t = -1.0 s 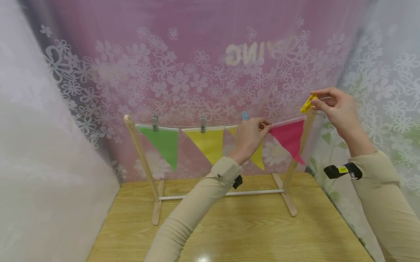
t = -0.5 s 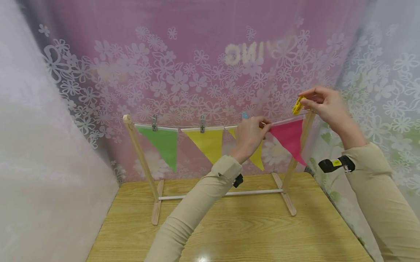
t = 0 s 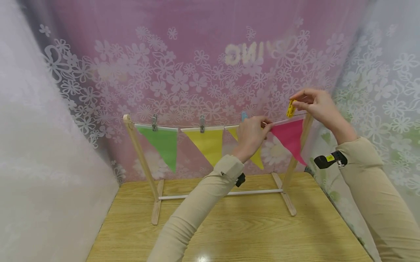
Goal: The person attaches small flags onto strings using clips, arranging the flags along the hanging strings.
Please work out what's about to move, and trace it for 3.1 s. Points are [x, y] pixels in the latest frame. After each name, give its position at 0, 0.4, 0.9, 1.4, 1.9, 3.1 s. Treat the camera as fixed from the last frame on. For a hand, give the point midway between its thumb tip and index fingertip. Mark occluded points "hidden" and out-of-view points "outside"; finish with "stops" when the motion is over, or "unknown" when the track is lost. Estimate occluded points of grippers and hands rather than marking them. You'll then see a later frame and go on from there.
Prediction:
right hand: [295, 102] [294, 104] [294, 106] [293, 109] [291, 110] [288, 110]

